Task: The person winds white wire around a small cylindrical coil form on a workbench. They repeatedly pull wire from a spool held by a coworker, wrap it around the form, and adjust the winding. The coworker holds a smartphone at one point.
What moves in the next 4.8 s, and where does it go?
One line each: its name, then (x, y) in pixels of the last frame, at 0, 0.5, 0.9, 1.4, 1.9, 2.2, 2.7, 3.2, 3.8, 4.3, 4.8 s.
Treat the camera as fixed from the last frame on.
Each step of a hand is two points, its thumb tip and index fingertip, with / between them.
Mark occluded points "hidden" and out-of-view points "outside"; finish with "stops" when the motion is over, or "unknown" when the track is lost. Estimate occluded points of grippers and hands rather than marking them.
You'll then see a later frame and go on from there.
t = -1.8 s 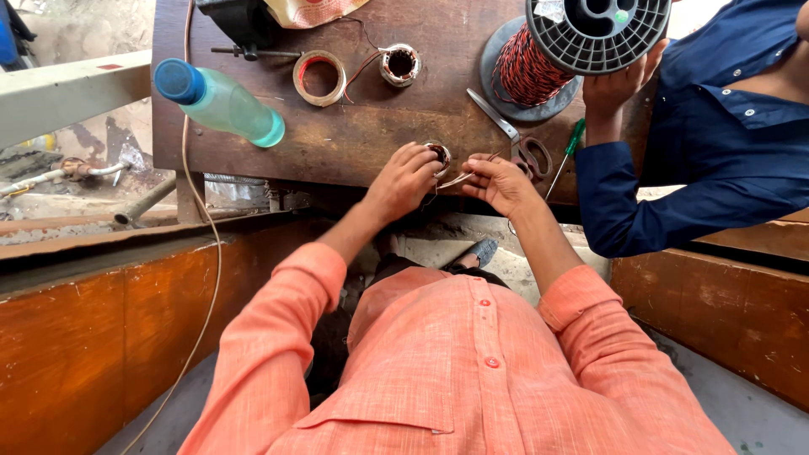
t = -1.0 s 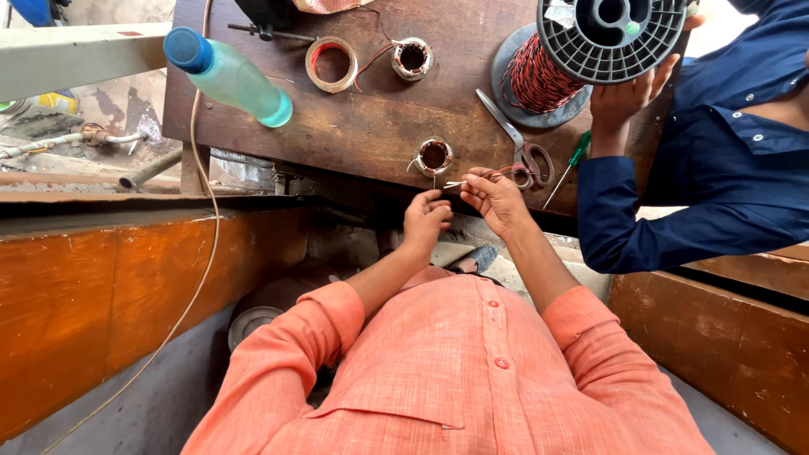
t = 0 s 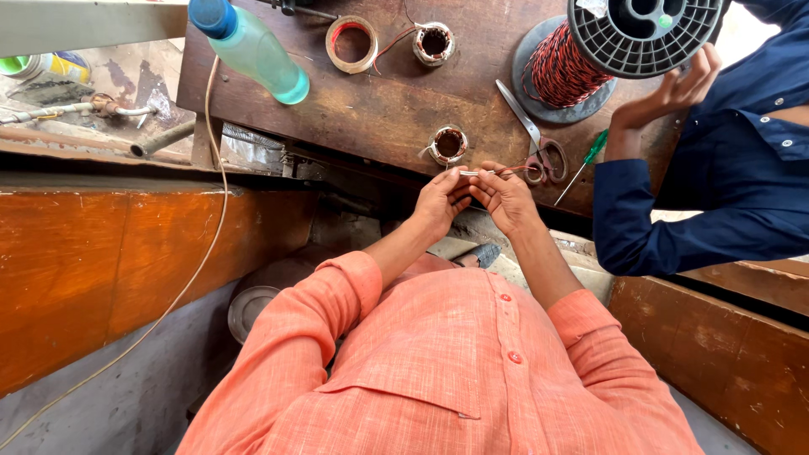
left hand: (453, 171)/(463, 168) (457, 171)/(464, 170) (463, 175)/(468, 170) (467, 190)/(452, 166) (472, 204)/(458, 157) (459, 193)/(445, 154) (451, 169)/(447, 150) (448, 171)/(456, 157) (443, 171)/(451, 155) (449, 169)/(454, 143) (450, 168)/(456, 158)
right hand: (486, 172)/(487, 166) (482, 168)/(485, 165) (475, 168)/(479, 165) (482, 170)/(483, 168) (478, 170)/(479, 166) (482, 166)/(484, 163) (477, 162)/(481, 158) (479, 160)/(481, 158) (467, 160)/(470, 157) stops

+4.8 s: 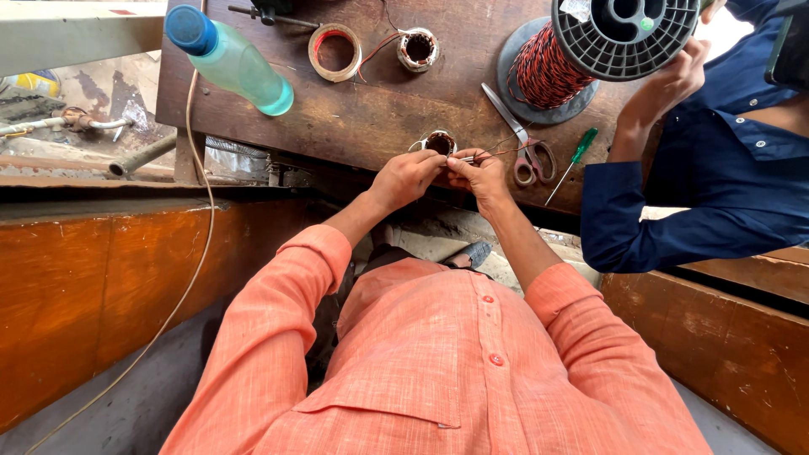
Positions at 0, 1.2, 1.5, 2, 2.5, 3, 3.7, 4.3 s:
small wound stator coil with lead wires: (439, 147) (454, 152) (454, 155) (455, 149) (452, 142) (449, 143) (457, 150) (462, 145)
white binding thread: hidden (428, 194) (434, 189) (441, 190) (502, 243) (515, 293) (454, 210) (452, 209)
left hand: (439, 171)/(444, 160) (452, 175)/(450, 169) (453, 176)/(453, 170) (454, 169)/(455, 164) (457, 162)/(458, 157) (455, 162)/(455, 157) (461, 171)/(461, 161) (456, 158)/(460, 144)
right hand: (451, 160)/(455, 157) (439, 201)/(438, 202) (430, 190)/(431, 190) (453, 194)/(445, 204) (572, 311)/(572, 316) (649, 328)/(636, 325) (467, 174)/(467, 175) (459, 194)/(457, 193)

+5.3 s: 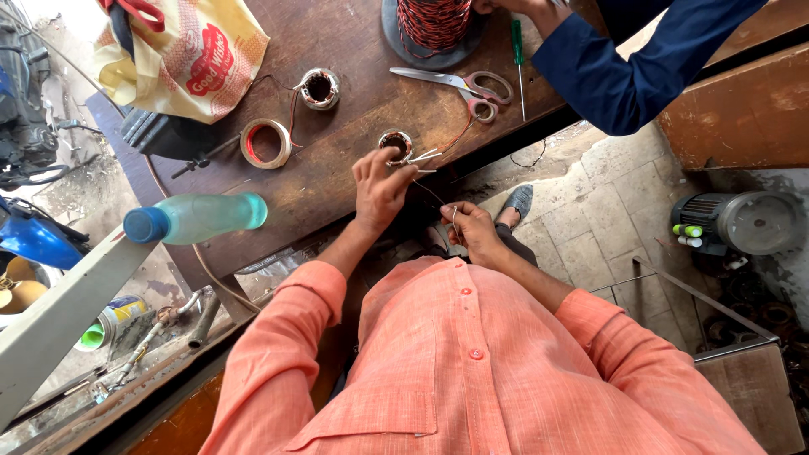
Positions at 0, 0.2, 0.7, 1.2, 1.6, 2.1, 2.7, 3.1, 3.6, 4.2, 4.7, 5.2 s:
white binding thread: (445, 205) (448, 202) (448, 181) (443, 183) (435, 197) (438, 194) (443, 175) (444, 159) (405, 179) (436, 201) (433, 200) (427, 190)
left hand: (412, 178)/(413, 170) (412, 171)/(407, 161) (407, 163)/(401, 157) (420, 168)/(420, 166) (401, 175)/(396, 177) (418, 174)/(414, 177) (415, 172)/(419, 175) (414, 185)/(416, 186) (403, 197)/(402, 196) (416, 178)/(422, 182) (400, 174)/(382, 155) (401, 170)/(387, 149)
right hand: (446, 210)/(445, 213) (443, 188)/(440, 188) (409, 130)/(410, 129) (438, 167)/(435, 167) (444, 179)/(443, 180) (437, 198)/(434, 199) (435, 155)/(434, 154) (436, 119)/(434, 119) (378, 116)/(384, 114) (435, 177)/(436, 180) (428, 170)/(429, 170) (422, 167)/(421, 166)

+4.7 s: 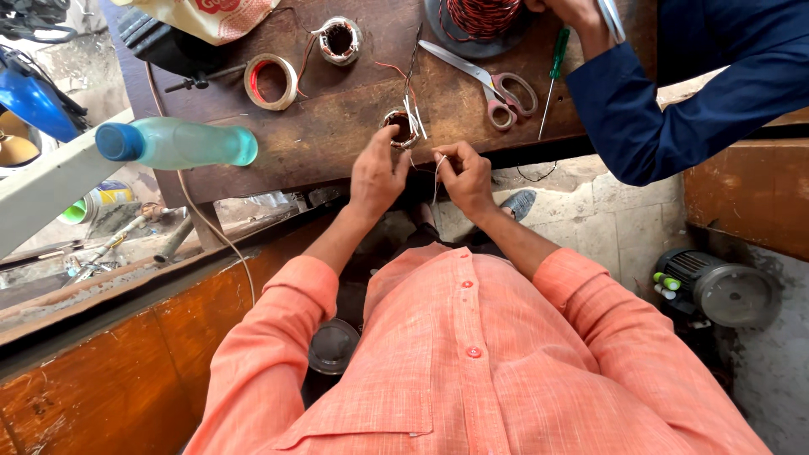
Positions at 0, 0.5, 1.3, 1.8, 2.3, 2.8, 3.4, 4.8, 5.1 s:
white binding thread: (435, 187) (426, 179) (431, 163) (425, 170) (395, 212) (435, 187) (345, 199) (330, 219) (330, 219)
left hand: (408, 152)/(394, 127) (409, 146)/(400, 121) (407, 147)/(397, 119) (402, 122)/(392, 111) (411, 165)/(404, 141) (413, 154)/(402, 122) (409, 155)/(400, 126) (409, 156)/(402, 147) (417, 167)/(409, 147)
right hand: (438, 154)/(438, 154) (432, 150)/(432, 149) (433, 137)/(432, 140) (426, 146)/(429, 158) (423, 169)/(419, 159) (525, 225)/(523, 217) (417, 163)/(420, 157) (420, 101)/(426, 99) (434, 127)/(435, 120)

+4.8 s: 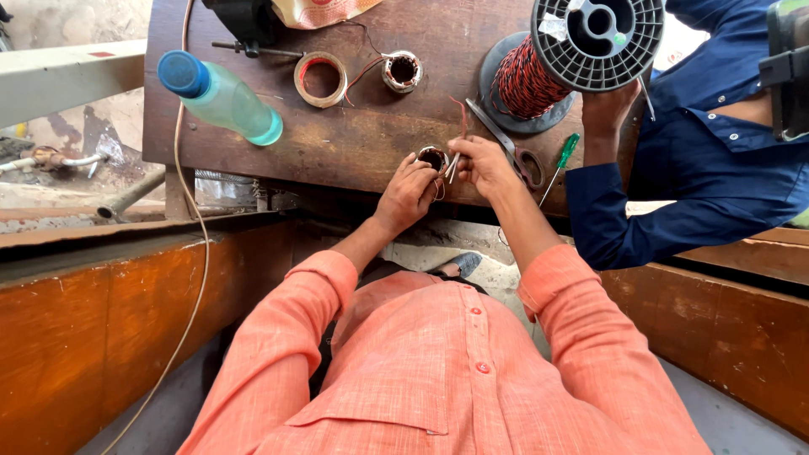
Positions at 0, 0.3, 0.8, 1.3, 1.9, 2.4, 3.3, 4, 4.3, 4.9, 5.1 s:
white binding thread: (440, 192) (440, 192) (440, 192) (440, 192) (440, 192) (440, 192) (440, 192) (451, 210) (454, 206) (465, 205) (467, 203)
left hand: (438, 183)/(436, 174) (441, 196)/(443, 176) (441, 196)/(443, 175) (438, 195)/(444, 174) (444, 196)/(444, 174) (444, 194)/(451, 175) (444, 208)/(432, 170) (439, 183)/(437, 174) stops
right hand: (452, 144)/(456, 145) (457, 169)/(458, 164) (462, 167)/(462, 163) (458, 170)/(460, 166) (455, 172)/(457, 168) (460, 173)/(459, 168) (454, 173)/(456, 168) (453, 174)/(458, 168) (453, 174)/(457, 168) (451, 175)/(454, 173) (440, 206)/(445, 195)

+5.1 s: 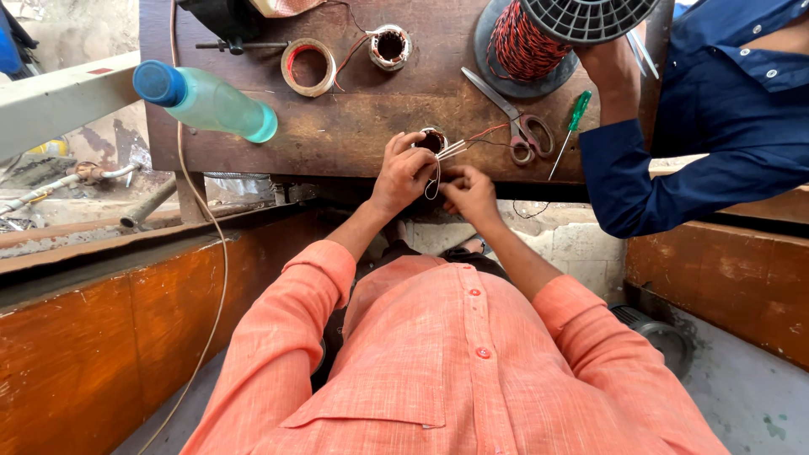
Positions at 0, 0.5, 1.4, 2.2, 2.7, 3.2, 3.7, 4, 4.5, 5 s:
white binding thread: (432, 190) (446, 198) (443, 170) (467, 224) (479, 239) (454, 158) (504, 173) (559, 196) (469, 196) (474, 183)
left hand: (433, 167)/(432, 162) (433, 166)/(433, 163) (433, 168)/(430, 163) (431, 166)/(431, 163) (430, 167)/(430, 163) (432, 167)/(427, 146) (429, 160)/(430, 131) (424, 160)/(422, 127) (428, 160)/(430, 129) (427, 160)/(439, 132)
right hand: (440, 185)/(445, 173) (450, 217)/(447, 222) (438, 174)/(430, 175) (441, 166)/(452, 172) (442, 170)/(463, 182) (445, 167)/(471, 165) (576, 196)/(581, 192) (684, 246)/(682, 240) (529, 149)/(522, 145) (464, 153)/(463, 152)

